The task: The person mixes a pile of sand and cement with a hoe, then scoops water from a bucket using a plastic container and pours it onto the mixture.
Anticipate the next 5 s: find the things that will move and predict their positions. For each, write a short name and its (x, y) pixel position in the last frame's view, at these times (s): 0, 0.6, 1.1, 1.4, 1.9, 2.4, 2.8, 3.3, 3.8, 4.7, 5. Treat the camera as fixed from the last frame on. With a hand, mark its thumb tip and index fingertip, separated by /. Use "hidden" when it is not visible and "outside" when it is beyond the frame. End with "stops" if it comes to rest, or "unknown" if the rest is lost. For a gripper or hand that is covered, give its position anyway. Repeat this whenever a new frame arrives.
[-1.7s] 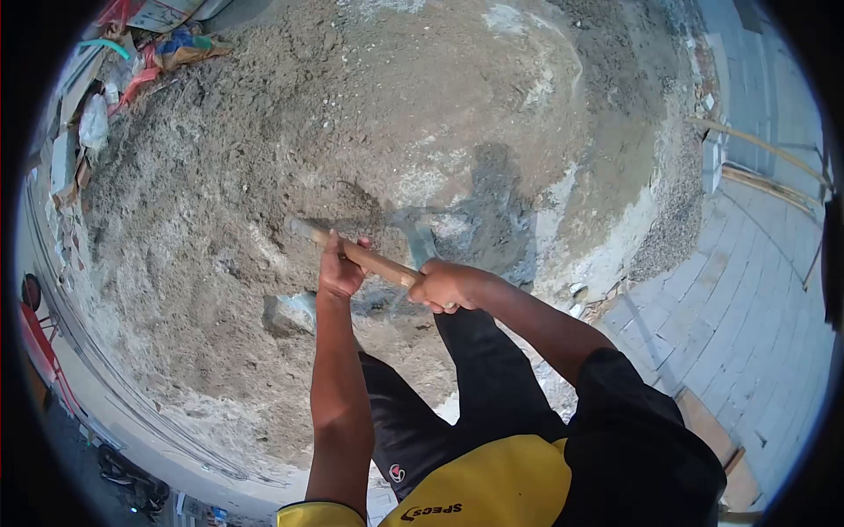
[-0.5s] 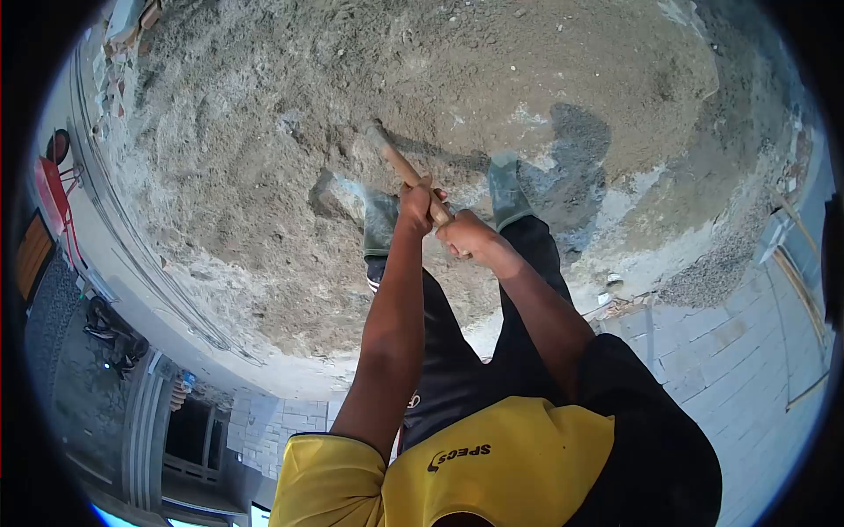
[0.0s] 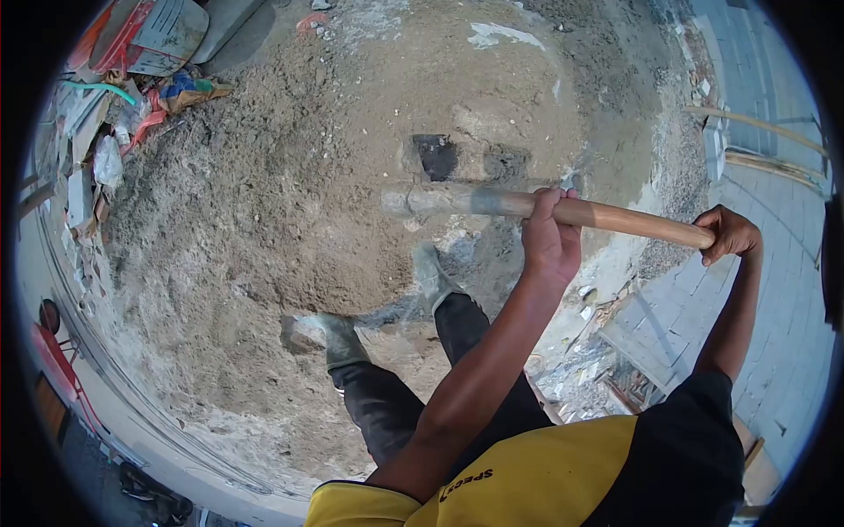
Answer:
hoe with wooden handle: (508, 203) (313, 256) (412, 239) (473, 190) (251, 205) (369, 215) (480, 155) (311, 247) (404, 248) (294, 183) (322, 205)
left hand: (549, 185)/(545, 188) (346, 274)/(318, 273) (393, 213)/(405, 218) (546, 188)/(535, 186) (298, 222)/(263, 229) (326, 194)/(347, 196) (553, 150)/(539, 144) (345, 268)/(315, 265) (382, 219)/(398, 225) (336, 212)/(303, 210) (364, 224)/(345, 225)
right hand: (699, 264)/(690, 241) (368, 326)/(374, 320) (527, 277)/(534, 277) (666, 286)/(658, 264) (323, 266)/(320, 253) (450, 234)/(464, 237) (666, 251)/(659, 233) (357, 319)/(361, 319) (492, 299)/(497, 302) (344, 257)/(349, 239) (374, 282)/(377, 278)

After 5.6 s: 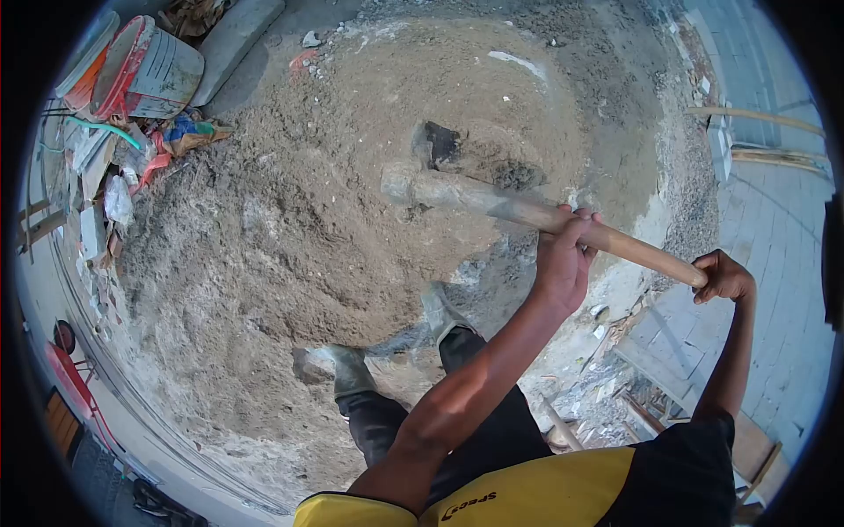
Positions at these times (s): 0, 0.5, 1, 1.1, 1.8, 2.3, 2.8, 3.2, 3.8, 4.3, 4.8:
hoe with wooden handle: (508, 207) (199, 240) (321, 309) (339, 309) (204, 255) (304, 235) (504, 224) (231, 272) (386, 271) (369, 254) (265, 295)
left hand: (574, 212)/(566, 207) (231, 245)/(202, 249) (341, 306)/(342, 307) (341, 291)/(360, 297) (221, 232)/(207, 249) (338, 227)/(304, 240) (528, 216)/(529, 223) (246, 254)/(231, 268) (403, 251)/(376, 267) (390, 260)/(379, 263) (302, 302)/(271, 304)
right hand: (691, 299)/(684, 277) (257, 303)/(261, 295) (353, 353)/(359, 353) (390, 345)/(397, 343) (296, 264)/(292, 252) (382, 247)/(379, 235) (652, 290)/(658, 281) (316, 295)/(313, 282) (462, 281)/(457, 269) (506, 334)/(495, 307) (324, 342)/(322, 337)

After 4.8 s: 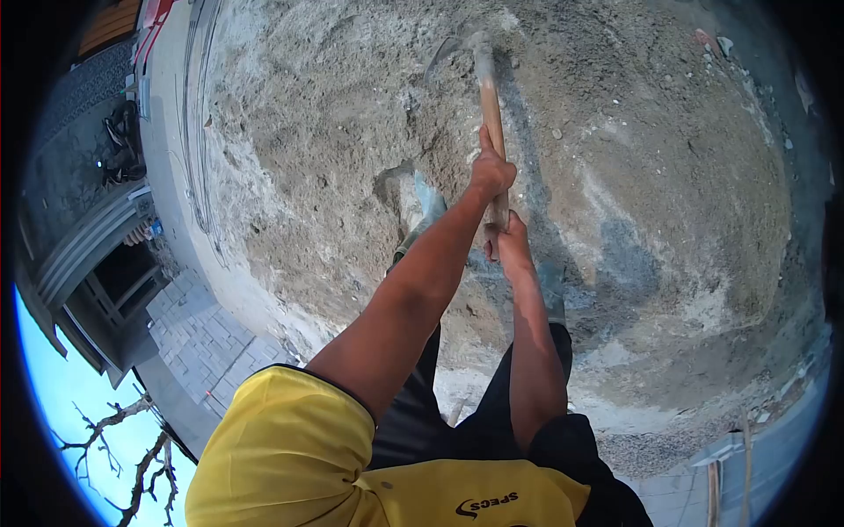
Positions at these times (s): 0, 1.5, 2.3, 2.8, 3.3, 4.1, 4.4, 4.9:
hoe with wooden handle: (491, 112) (460, 137) (682, 371) (400, 121) (538, 264) (380, 150) (432, 207) (663, 364)
left hand: (506, 162)/(474, 121) (472, 185)/(444, 145) (688, 407)/(682, 408) (427, 150)/(399, 130) (570, 280)/(559, 272) (416, 166)/(381, 154) (469, 237)/(435, 221) (674, 333)/(671, 348)
right hand: (487, 222)/(490, 215) (447, 229)/(454, 226) (620, 513)/(627, 504) (397, 204)/(401, 200) (555, 346)/(558, 344) (419, 255)/(419, 248) (470, 291)/(475, 281) (665, 488)/(676, 466)

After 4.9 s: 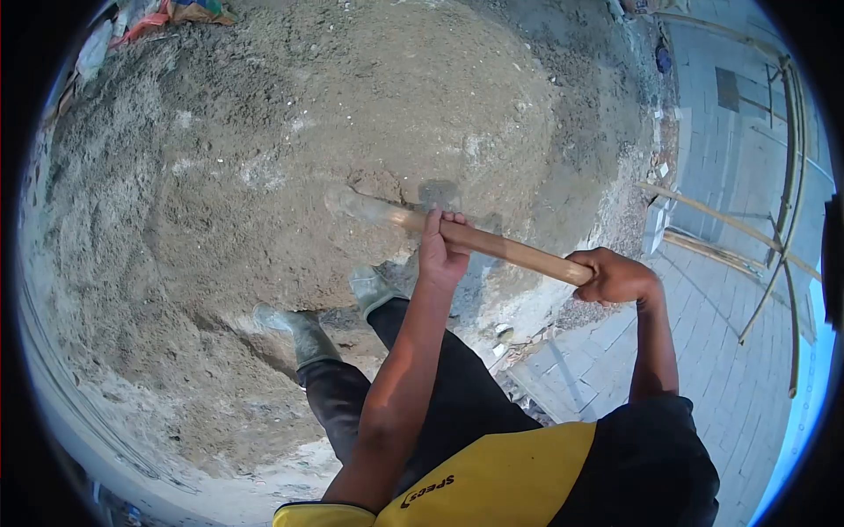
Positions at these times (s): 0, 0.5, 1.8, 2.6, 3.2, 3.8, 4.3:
hoe with wooden handle: (442, 229) (225, 279) (365, 315) (238, 384) (310, 346) (517, 241) (268, 393)
left hand: (433, 201)/(443, 213) (251, 269)/(246, 280) (353, 307)/(366, 298) (247, 360)/(230, 376) (341, 329)/(312, 343) (542, 229)/(545, 233) (277, 368)/(271, 383)
right hand: (578, 295)/(567, 272) (319, 337)/(310, 327) (409, 339)/(411, 335) (313, 395)/(301, 392) (365, 360)/(363, 356) (660, 324)/(649, 297) (315, 397)/(312, 395)

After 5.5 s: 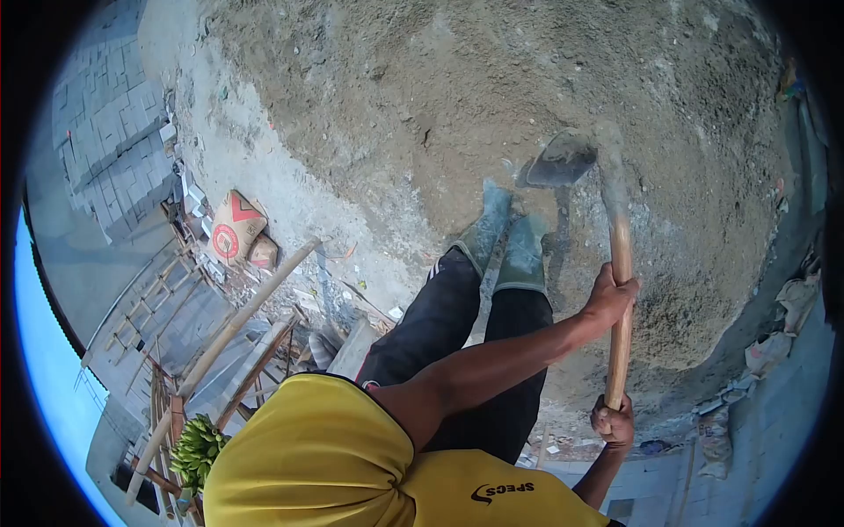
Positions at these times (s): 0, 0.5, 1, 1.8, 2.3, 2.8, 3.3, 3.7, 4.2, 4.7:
hoe with wooden handle: (620, 244) (413, 99) (609, 244) (370, 49) (487, 174) (664, 386) outside (548, 42) (652, 296) (587, 407)
left hand: (640, 276)/(628, 270) (432, 121)/(408, 105) (629, 248)/(627, 255) (397, 66)/(367, 53) (523, 208)/(481, 184) (663, 437)/(655, 428) outside (566, 113)/(529, 65) (663, 286)/(646, 289) (608, 424)/(594, 429)
right hand: (603, 408)/(603, 380) (432, 177)/(434, 171) (607, 390)/(610, 373) (372, 102)/(374, 100) (517, 259)/(518, 251) (593, 515)/(598, 494) (519, 21)/(520, 19) (543, 151)/(543, 140) (633, 401)/(631, 397) (497, 460)/(519, 449)

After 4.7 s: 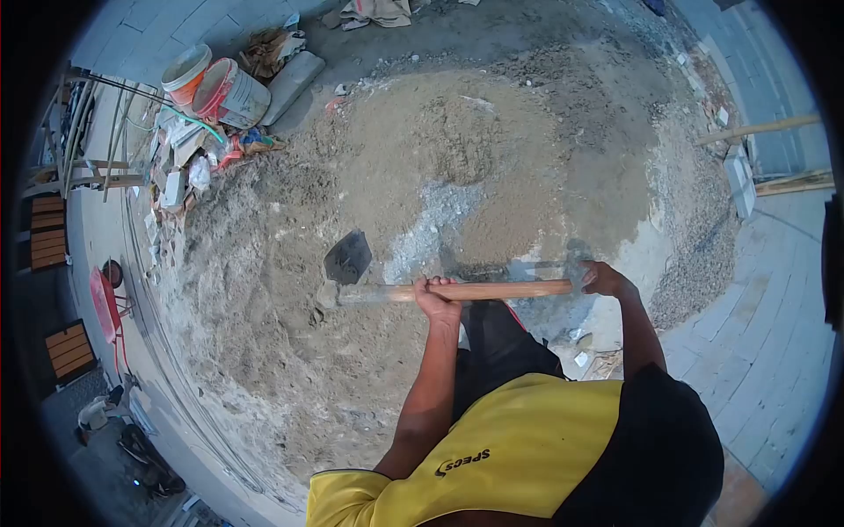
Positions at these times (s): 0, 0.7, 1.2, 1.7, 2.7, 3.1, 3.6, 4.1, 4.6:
hoe with wooden handle: (415, 292) (382, 450) (430, 426) (490, 391) (548, 155) (619, 129) (644, 162) (612, 99) (602, 48)
left hand: (419, 273)/(426, 280) (388, 439)/(388, 443) unknown
right hand: (584, 290)/(578, 265) (589, 394)/(589, 389) unknown

